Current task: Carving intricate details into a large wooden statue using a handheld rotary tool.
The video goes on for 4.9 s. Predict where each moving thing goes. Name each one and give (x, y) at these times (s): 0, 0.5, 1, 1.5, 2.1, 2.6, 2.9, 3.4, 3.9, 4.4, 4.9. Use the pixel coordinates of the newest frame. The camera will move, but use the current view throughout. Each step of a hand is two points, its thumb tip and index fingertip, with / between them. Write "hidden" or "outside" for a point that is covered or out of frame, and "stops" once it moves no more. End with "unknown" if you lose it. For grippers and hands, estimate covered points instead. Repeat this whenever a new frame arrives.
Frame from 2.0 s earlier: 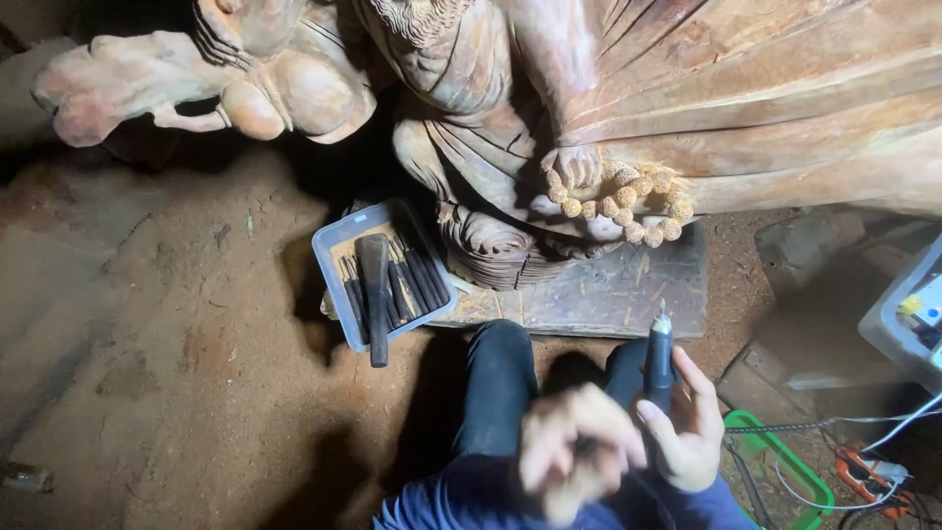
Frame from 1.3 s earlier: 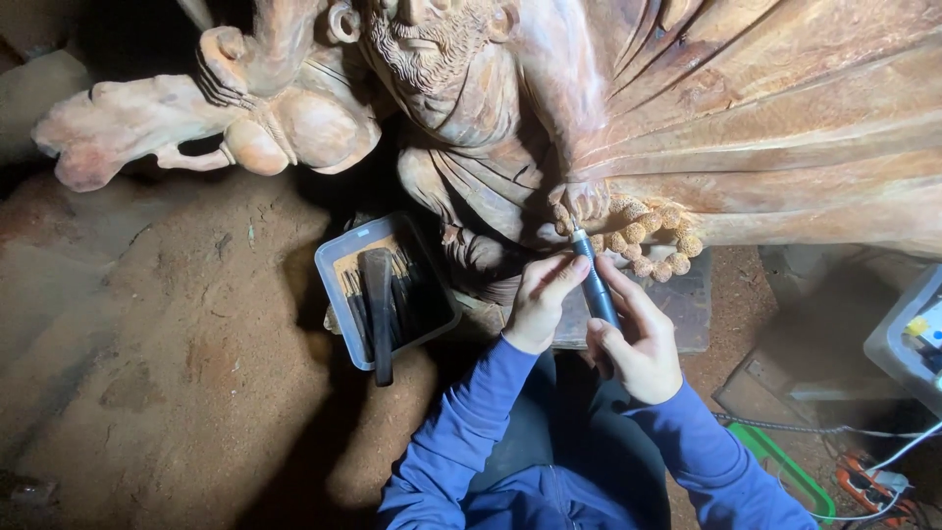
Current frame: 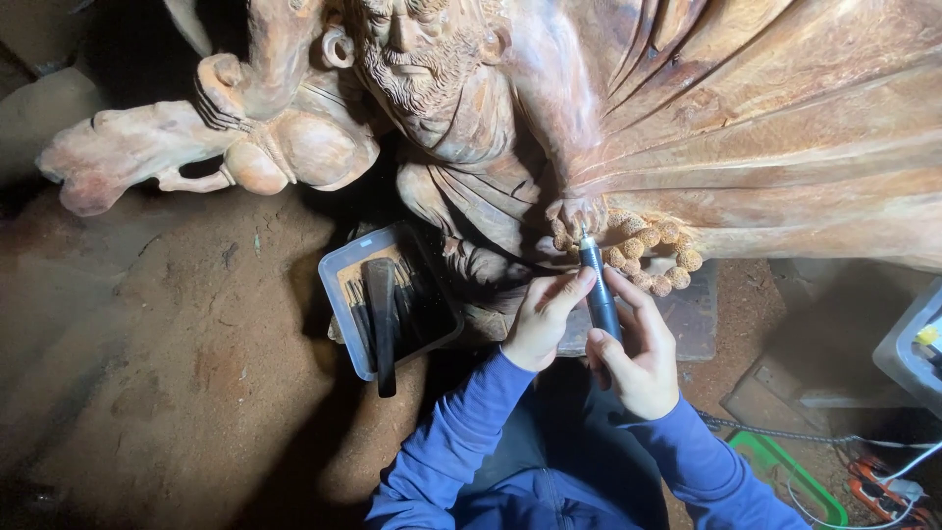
left hand: (594, 270)/(602, 295) (595, 259)/(599, 280) (583, 271)/(599, 278) stops
right hand: (596, 329)/(611, 263) (593, 320)/(610, 258) (573, 344)/(608, 268) (573, 329)/(605, 259) stops

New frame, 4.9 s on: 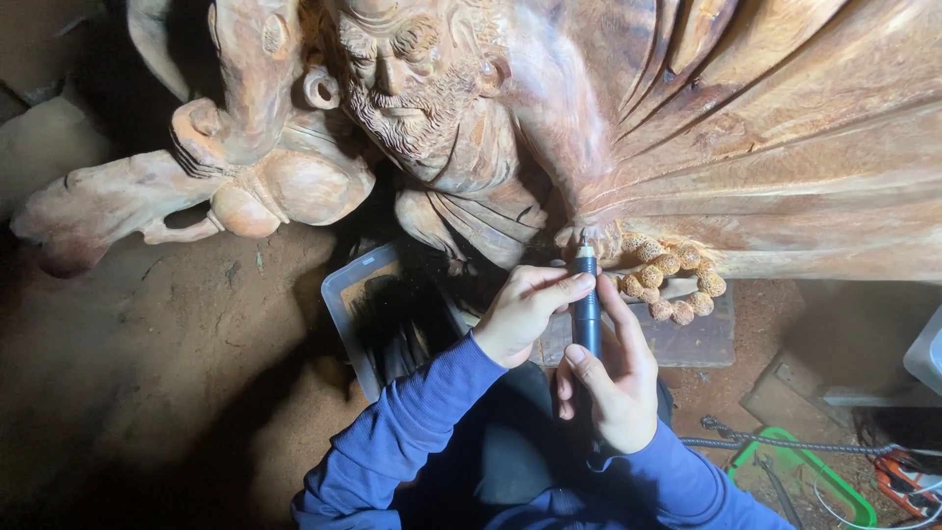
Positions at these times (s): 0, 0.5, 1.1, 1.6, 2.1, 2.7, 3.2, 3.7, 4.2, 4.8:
black handheld rotary carving tool: (586, 306) (585, 307) (583, 310) (584, 314) (584, 316) (561, 329) (565, 313) stops
left hand: (583, 283)/(596, 295) (582, 285)/(595, 293) (581, 288)/(595, 297) (582, 293)/(596, 299) (583, 295)/(597, 297) (554, 302)/(573, 304) (567, 295)/(588, 283) stops
right hand: (574, 358)/(606, 277) (572, 358)/(604, 277) (571, 358)/(604, 281) (573, 362)/(604, 286) (573, 365)/(603, 286) (543, 384)/(576, 293) (545, 358)/(583, 281) stops

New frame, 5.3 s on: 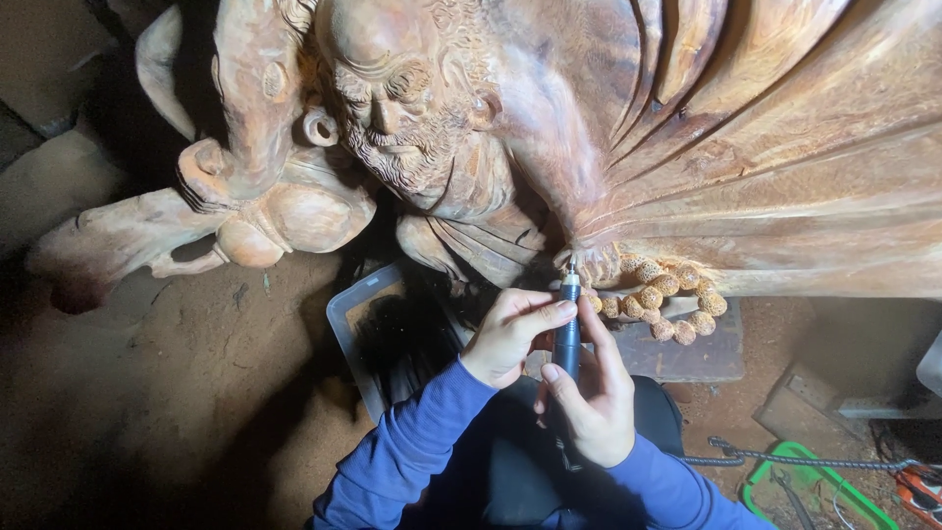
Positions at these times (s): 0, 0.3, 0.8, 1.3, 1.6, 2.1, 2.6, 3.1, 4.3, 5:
left hand: (566, 311)/(585, 310) (569, 314)/(590, 304) (572, 314)/(590, 313) (590, 309)/(598, 321) stops
right hand: (548, 376)/(586, 300) (550, 379)/(585, 303) (557, 380)/(589, 302) (565, 377)/(598, 305) stops

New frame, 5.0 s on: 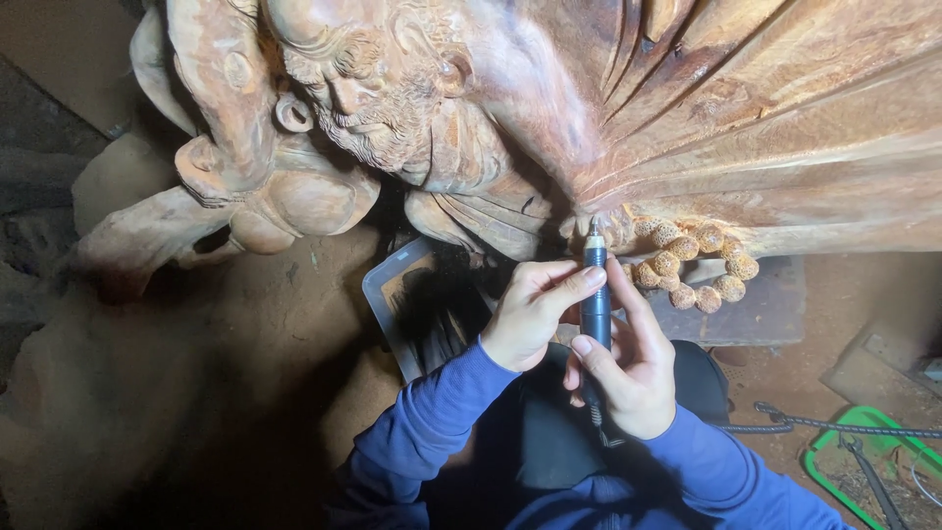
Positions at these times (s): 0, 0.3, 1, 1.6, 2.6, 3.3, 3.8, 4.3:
black handheld rotary carving tool: (595, 300) (590, 302) (591, 307) (584, 309) (578, 308) (538, 387) (618, 427) (632, 369)
left hand: (594, 279)/(607, 288) (588, 280)/(609, 271) (587, 287)/(606, 279) (579, 287)/(603, 278) (573, 285)/(600, 272) (521, 356)/(540, 346) (601, 396)/(617, 384) (625, 337)/(653, 337)
right hand: (580, 348)/(613, 261) (577, 351)/(604, 264) (577, 357)/(603, 272) (573, 359)/(596, 273) (564, 356)/(594, 270) (640, 524)/(642, 431) (756, 528)/(777, 476) (616, 447)/(648, 355)

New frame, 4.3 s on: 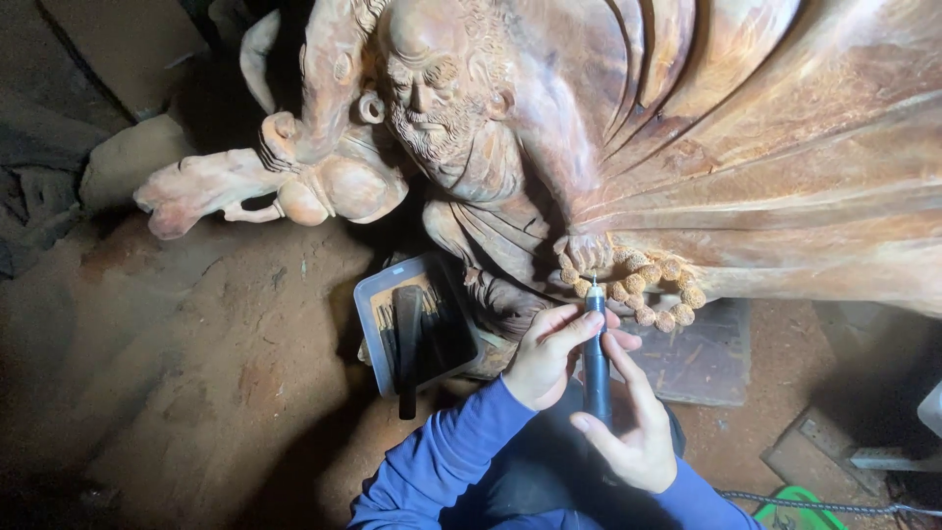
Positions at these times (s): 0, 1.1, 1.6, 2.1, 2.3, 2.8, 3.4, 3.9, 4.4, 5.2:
black handheld rotary carving tool: (596, 350) (584, 307) (590, 305) (591, 305) (591, 305) (595, 307) (597, 360) (614, 355) (583, 314) (580, 312)
left hand: (594, 320)/(613, 324) (574, 282)/(598, 281) (582, 280)/(605, 280) (584, 280)/(606, 281) (585, 280)/(607, 280) (590, 281)/(611, 283) (587, 336)/(606, 338) (606, 333)/(624, 334) (574, 291)/(599, 292) (573, 287)/(592, 293)
right hand: (577, 419)/(608, 343) (575, 369)/(598, 302) (581, 368)/(604, 301) (583, 370)/(605, 302) (583, 369)/(607, 302) (587, 372)/(609, 305) (592, 416)/(609, 352) (607, 407)/(628, 343) (574, 368)/(595, 306) (571, 366)/(594, 307)

